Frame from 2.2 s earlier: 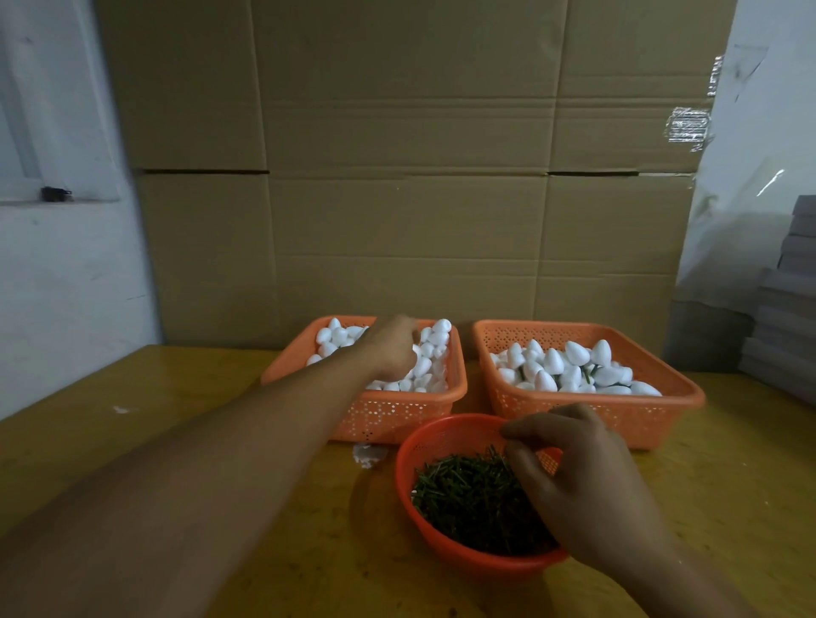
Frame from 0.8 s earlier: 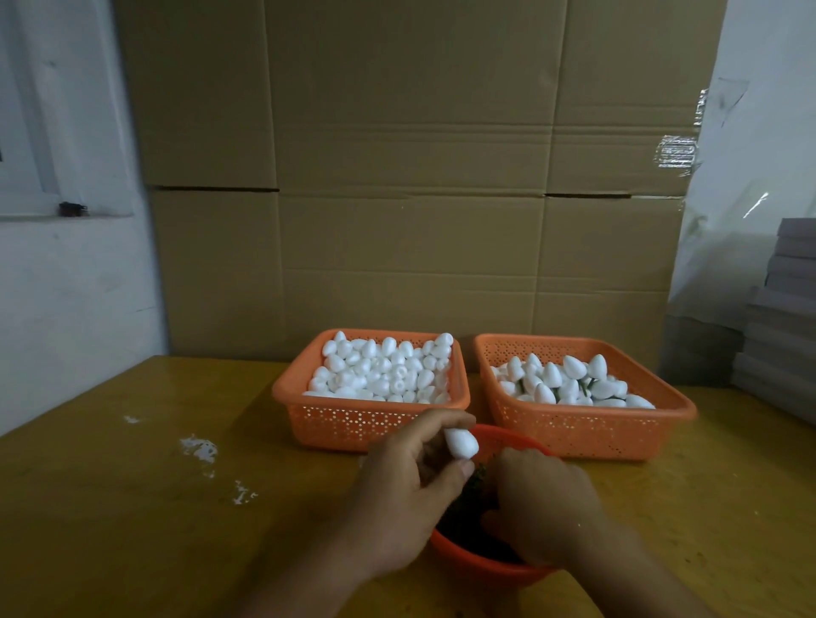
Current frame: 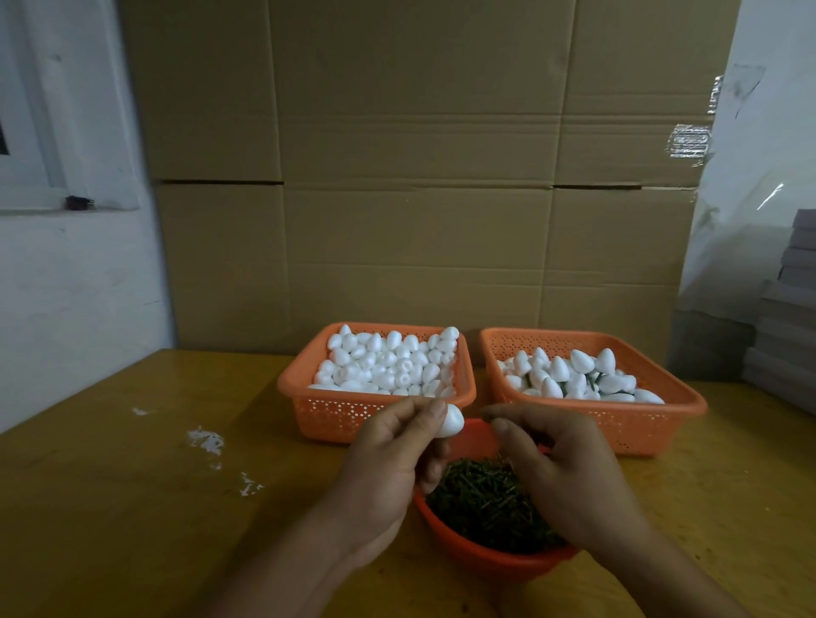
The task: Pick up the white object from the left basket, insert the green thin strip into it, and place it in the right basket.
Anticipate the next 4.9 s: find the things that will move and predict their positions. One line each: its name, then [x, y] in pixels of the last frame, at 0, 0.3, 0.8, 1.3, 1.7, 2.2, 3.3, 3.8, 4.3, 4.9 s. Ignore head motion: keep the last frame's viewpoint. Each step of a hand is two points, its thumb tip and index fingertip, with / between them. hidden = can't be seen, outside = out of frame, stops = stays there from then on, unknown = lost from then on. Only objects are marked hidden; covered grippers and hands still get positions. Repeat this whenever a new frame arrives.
white foam bud: [450, 420] [447, 430] [451, 439] [455, 447] [460, 433] [459, 417] [517, 374] [567, 370] hidden hidden
thin green stem: hidden [479, 424] [466, 439] [469, 446] hidden hidden hidden hidden hidden hidden
left hand: [448, 411]/[464, 425] [445, 407]/[464, 434] [448, 407]/[460, 437] [457, 414]/[462, 446] [465, 426]/[473, 438] [469, 433]/[475, 419] [484, 450]/[481, 407] [489, 459]/[488, 432] [484, 455]/[483, 461] [410, 377]/[415, 381]
right hand: [496, 425]/[478, 419] [494, 442]/[477, 423] [478, 455]/[459, 436] [467, 462]/[467, 462] [473, 455]/[468, 452] [469, 447]/[463, 451] [527, 397]/[522, 408] [587, 382]/[578, 390] [594, 374]/[582, 393] [522, 442]/[498, 417]

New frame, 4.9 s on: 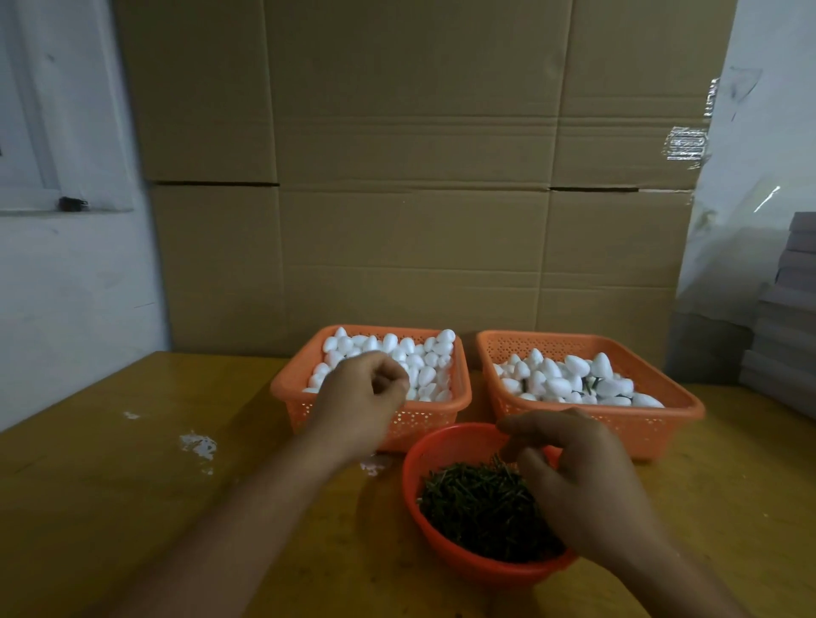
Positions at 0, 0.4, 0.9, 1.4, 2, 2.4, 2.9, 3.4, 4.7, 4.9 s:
white foam bud: hidden hidden hidden hidden [401, 353] [432, 404] [453, 439] [451, 419] [431, 417] [433, 421]
left hand: [404, 381]/[409, 385] [382, 395]/[366, 375] [376, 405]/[377, 390] [369, 404]/[355, 376] [406, 354]/[415, 347] [437, 401]/[456, 385] [455, 463]/[479, 435] [459, 424]/[471, 414] [426, 402]/[446, 411] [426, 399]/[446, 422]
right hand: [517, 448]/[493, 422] [511, 453]/[488, 429] [507, 456]/[486, 430] [507, 462]/[484, 437] [498, 463]/[478, 439] [487, 485]/[471, 460] [470, 486]/[485, 497] [484, 496]/[492, 506] [483, 466]/[468, 462] [475, 453]/[483, 452]

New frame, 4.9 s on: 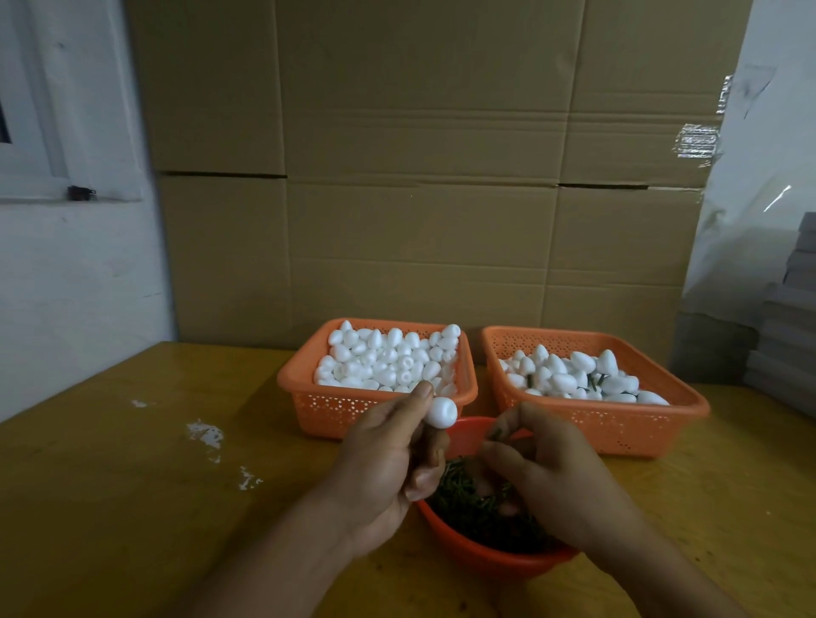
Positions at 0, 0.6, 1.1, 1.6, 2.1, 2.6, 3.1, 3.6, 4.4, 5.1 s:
white foam bud: [441, 413] [442, 419] [444, 420] [445, 424] [453, 429] [459, 410] [456, 407] [481, 392] [582, 371] [588, 374]
thin green stem: [491, 431] [461, 422] [458, 421] [458, 429] hidden hidden hidden hidden hidden hidden
left hand: [436, 391]/[454, 414] [434, 387]/[455, 431] [439, 385]/[461, 427] [446, 390]/[455, 431] [458, 401]/[460, 429] [461, 412]/[472, 421] [471, 411]/[472, 429] [477, 417]/[483, 385] [479, 427]/[483, 442] [446, 428]/[448, 445]
right hand: [482, 445]/[490, 445] [477, 437]/[464, 429] [476, 432]/[459, 414] [461, 439]/[453, 427] [462, 446]/[458, 438] [464, 441]/[460, 439] [461, 445]/[453, 442] [486, 421]/[481, 423] [589, 374]/[596, 395] [562, 394]/[545, 378]

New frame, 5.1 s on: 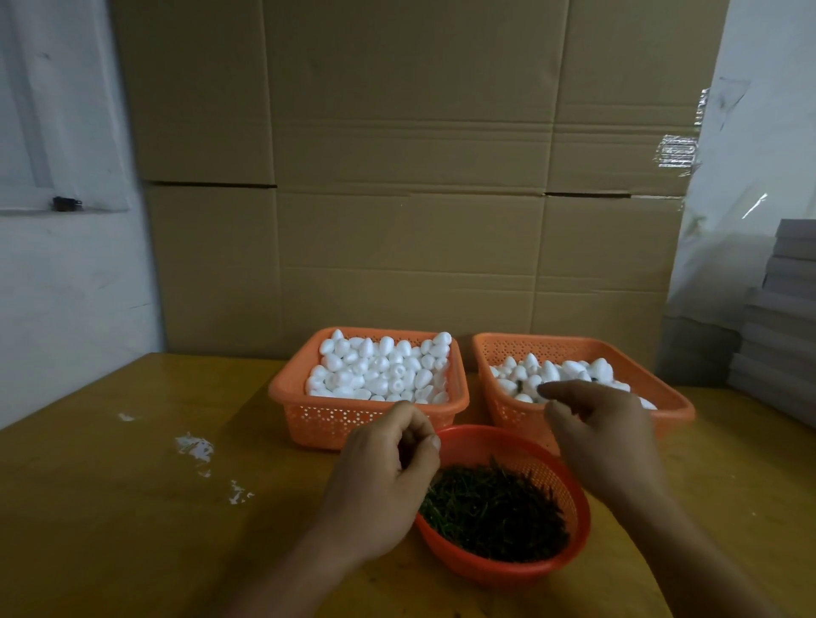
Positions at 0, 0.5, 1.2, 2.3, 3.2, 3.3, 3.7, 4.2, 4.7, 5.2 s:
white foam bud: hidden hidden hidden [439, 363] [472, 452] [470, 449] [469, 436] [438, 423] stops
left hand: [438, 438]/[440, 454] [395, 363]/[411, 363] [427, 403]/[416, 398] [446, 374]/[454, 360] [470, 474]/[504, 436] [476, 465]/[497, 434] [471, 435]/[480, 422] [437, 401]/[458, 426] stops
right hand: [552, 401]/[535, 385] [500, 441]/[485, 436] [501, 442]/[491, 440] [497, 449]/[488, 445] [473, 521]/[481, 507] [475, 518]/[477, 505] [468, 498]/[494, 510] [484, 448]/[483, 447] [474, 439]/[467, 436] [467, 445]/[459, 433]

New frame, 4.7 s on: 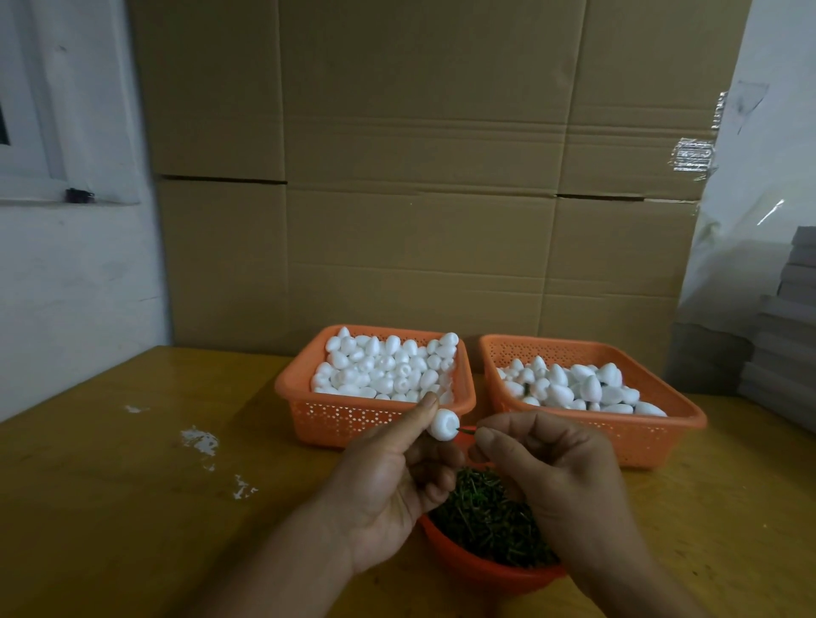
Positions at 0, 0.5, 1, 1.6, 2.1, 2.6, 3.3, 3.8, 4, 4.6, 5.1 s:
white foam bud: [444, 424] [442, 430] [453, 434] [457, 418] [453, 419] [458, 417] [573, 361] [576, 376] stops
left hand: [445, 398]/[464, 429] [446, 403]/[466, 432] [459, 415]/[463, 437] [474, 428]/[481, 430] [473, 423]/[468, 448] [473, 421]/[482, 445] [499, 470]/[499, 449] [499, 471]/[499, 461] [501, 459]/[474, 492] [410, 374]/[420, 373] [435, 375]/[446, 364]
right hand: [482, 441]/[476, 438] [475, 447]/[467, 434] [464, 460]/[461, 448] [468, 453]/[460, 456] [462, 453]/[454, 452] [464, 448]/[459, 448] [580, 368]/[575, 379] [585, 386]/[582, 411] [582, 374]/[584, 391] [509, 445]/[494, 431] [501, 454]/[489, 439]

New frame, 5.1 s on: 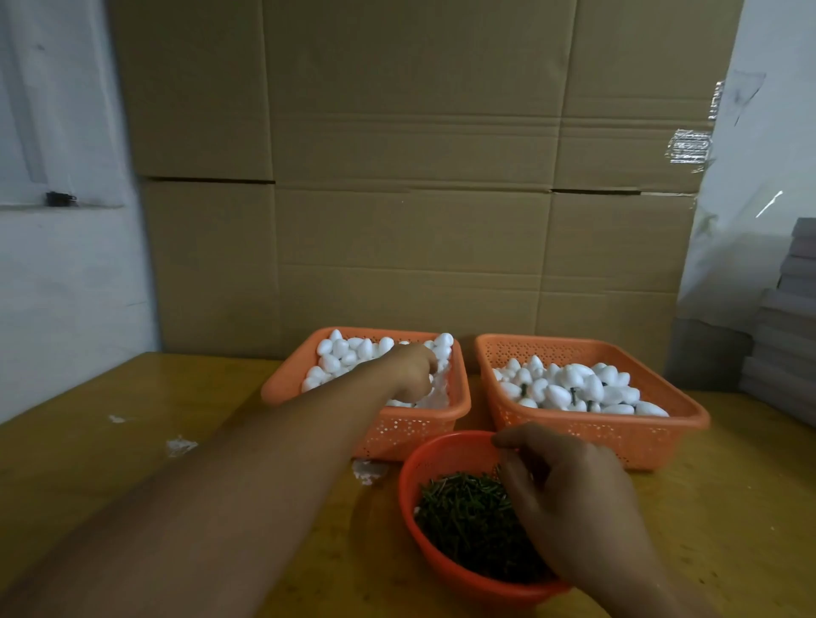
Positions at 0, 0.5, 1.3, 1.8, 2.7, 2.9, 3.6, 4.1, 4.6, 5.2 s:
white foam bud: hidden hidden [440, 374] [450, 447] [463, 449] [456, 436] [436, 430] [437, 437] [447, 442] [454, 437]
left hand: [429, 378]/[441, 366] [441, 402]/[428, 399] [439, 380]/[441, 371] [464, 456]/[471, 444] [485, 462]/[485, 437] [467, 446]/[477, 429] [433, 406]/[459, 412] [441, 411]/[454, 431] [451, 427]/[450, 444] [457, 432]/[468, 431]
right hand: [497, 461]/[484, 446] [493, 462]/[480, 446] [484, 465]/[481, 444] [504, 479]/[472, 466] [471, 500]/[474, 497] [476, 490]/[484, 499] [477, 444]/[487, 446] [464, 456]/[454, 453] [463, 463]/[447, 449] [461, 459]/[458, 462]

